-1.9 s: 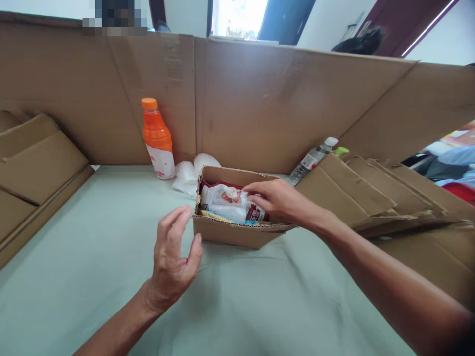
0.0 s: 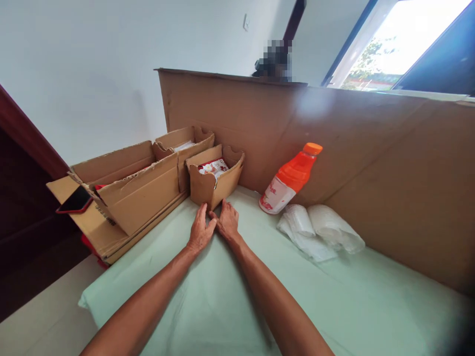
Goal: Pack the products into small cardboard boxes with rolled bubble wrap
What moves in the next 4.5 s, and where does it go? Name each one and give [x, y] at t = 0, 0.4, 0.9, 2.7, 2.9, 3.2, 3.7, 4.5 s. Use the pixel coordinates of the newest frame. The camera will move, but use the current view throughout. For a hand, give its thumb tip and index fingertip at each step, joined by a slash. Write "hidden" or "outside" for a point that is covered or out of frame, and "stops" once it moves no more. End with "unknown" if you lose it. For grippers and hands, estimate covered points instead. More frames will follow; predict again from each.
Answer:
cardboard box with white product carton: hidden hidden hidden hidden outside outside outside [290, 269]
left hand: [213, 218]/[208, 202] [216, 221]/[214, 206] [212, 221]/[211, 208] [262, 332]/[264, 311] [257, 329]/[259, 303] outside/[251, 324] outside/[293, 355] [255, 284]/[241, 264]

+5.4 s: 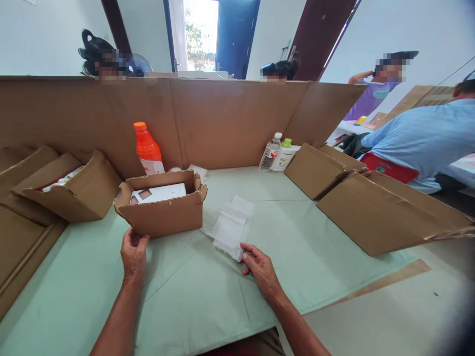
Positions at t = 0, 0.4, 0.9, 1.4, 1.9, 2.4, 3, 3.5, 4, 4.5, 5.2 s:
bubble wrap sheets: [232, 228] [231, 232] [229, 237] [230, 232] [241, 229] [278, 223] [304, 257] [267, 233] [263, 232] [261, 219] [259, 216]
left hand: [148, 234]/[138, 226] [147, 234]/[138, 226] [133, 237]/[123, 233] [135, 237]/[126, 231] [125, 238]/[117, 232] [164, 253]/[167, 241] [284, 290]/[267, 242] [260, 245]/[246, 228] [256, 244]/[253, 240] [248, 230]/[247, 232] [253, 250]/[261, 232]
right hand: [242, 254]/[238, 245] [245, 254]/[241, 252] [243, 220]/[239, 220] [244, 194]/[244, 190] [260, 206]/[259, 203] [312, 201]/[312, 188] [341, 220]/[334, 199] [270, 197]/[266, 192] [279, 223]/[268, 212] [277, 234]/[271, 224] [271, 244]/[265, 238]

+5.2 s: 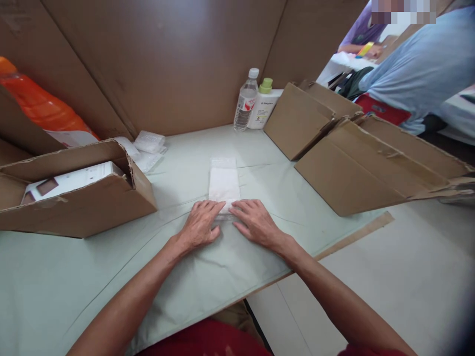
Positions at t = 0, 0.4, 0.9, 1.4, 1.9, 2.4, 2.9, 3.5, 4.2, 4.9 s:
bubble wrap sheets: [224, 187] [228, 203] [225, 211] [225, 229] [229, 220] [200, 259] [190, 269] [126, 190] [115, 155] [114, 158]
left hand: [215, 227]/[226, 205] [213, 228]/[221, 215] [215, 229]/[219, 213] [210, 245]/[217, 228] [207, 240]/[202, 222] [204, 264]/[202, 244] [188, 292]/[197, 270] [67, 254]/[55, 233] [81, 236]/[66, 222] [79, 236]/[72, 223]
right hand: [236, 218]/[230, 211] [236, 225]/[230, 225] [237, 244]/[227, 235] [240, 247]/[233, 238] [231, 233]/[228, 222] [216, 263]/[217, 235] [205, 259]/[204, 244] [129, 191]/[146, 187] [119, 154]/[127, 151] [122, 164]/[125, 165]

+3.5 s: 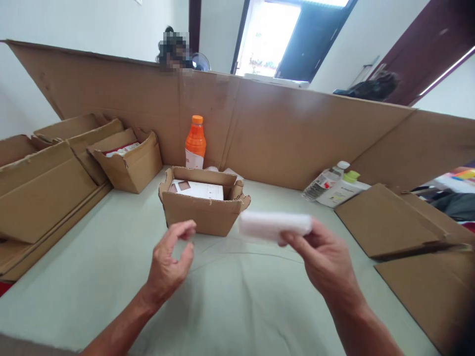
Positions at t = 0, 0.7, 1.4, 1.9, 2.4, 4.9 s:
cardboard box with white product carton: [202, 203] [202, 203] [202, 203] [202, 203] [224, 213] [97, 204]
bubble wrap sheets: [273, 227] [233, 187] [228, 188] [229, 193] [247, 201] hidden
left hand: [191, 245]/[196, 226] [184, 232]/[186, 217] [181, 231]/[184, 219] [170, 220]/[159, 203] [186, 244]/[179, 221] [240, 266]/[247, 252]
right hand: [279, 230]/[280, 230] [238, 189]/[239, 188] [229, 193]/[232, 195] [251, 217]/[253, 205] [244, 228]/[246, 224] unknown

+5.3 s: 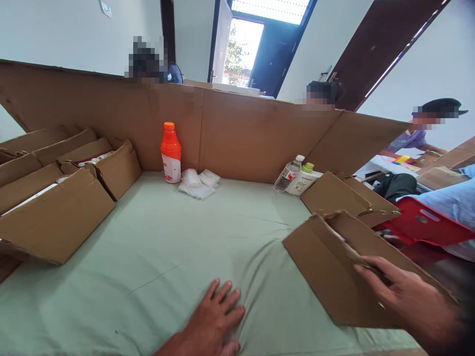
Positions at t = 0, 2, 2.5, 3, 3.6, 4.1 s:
cardboard box with purple and white tissue packs: [356, 269] hidden hidden [202, 223] [191, 219] [211, 202]
long bubble wrap strip: [210, 179] [206, 171] [211, 171] [239, 187] [277, 231] [280, 235]
right hand: [347, 264]/[346, 260] [208, 175]/[205, 172] [223, 171]/[221, 172] [262, 189]/[263, 194] [299, 246]/[311, 245] [297, 250]/[300, 245]

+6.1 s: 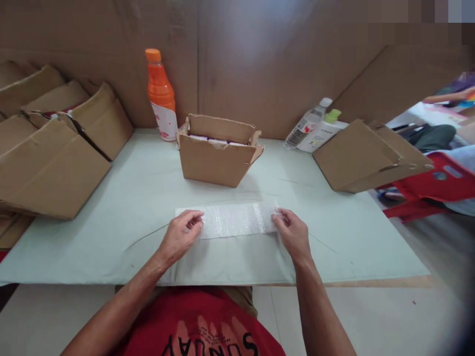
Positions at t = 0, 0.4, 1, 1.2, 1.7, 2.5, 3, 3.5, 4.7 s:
cardboard box with purple and white tissue packs: [217, 151] [217, 151] [217, 151] [217, 151] [217, 151] [218, 152] [222, 176] stops
long bubble wrap strip: [234, 220] [211, 217] [202, 219] [202, 220] [207, 220] [211, 224] [203, 228] [199, 231] [225, 166]
left hand: [201, 222]/[205, 216] [197, 218]/[198, 213] [180, 219]/[182, 202] [176, 219]/[180, 205] [184, 220]/[190, 212] [181, 219]/[184, 218] [179, 226]/[175, 210] [177, 239]/[185, 238] [202, 167]/[201, 166]
right hand: [273, 214]/[273, 210] [205, 232]/[203, 221] [215, 219]/[209, 215] [214, 217]/[209, 215] [224, 211]/[222, 210] [227, 152]/[226, 152] [258, 200]/[253, 191] [220, 225]/[215, 213] unknown

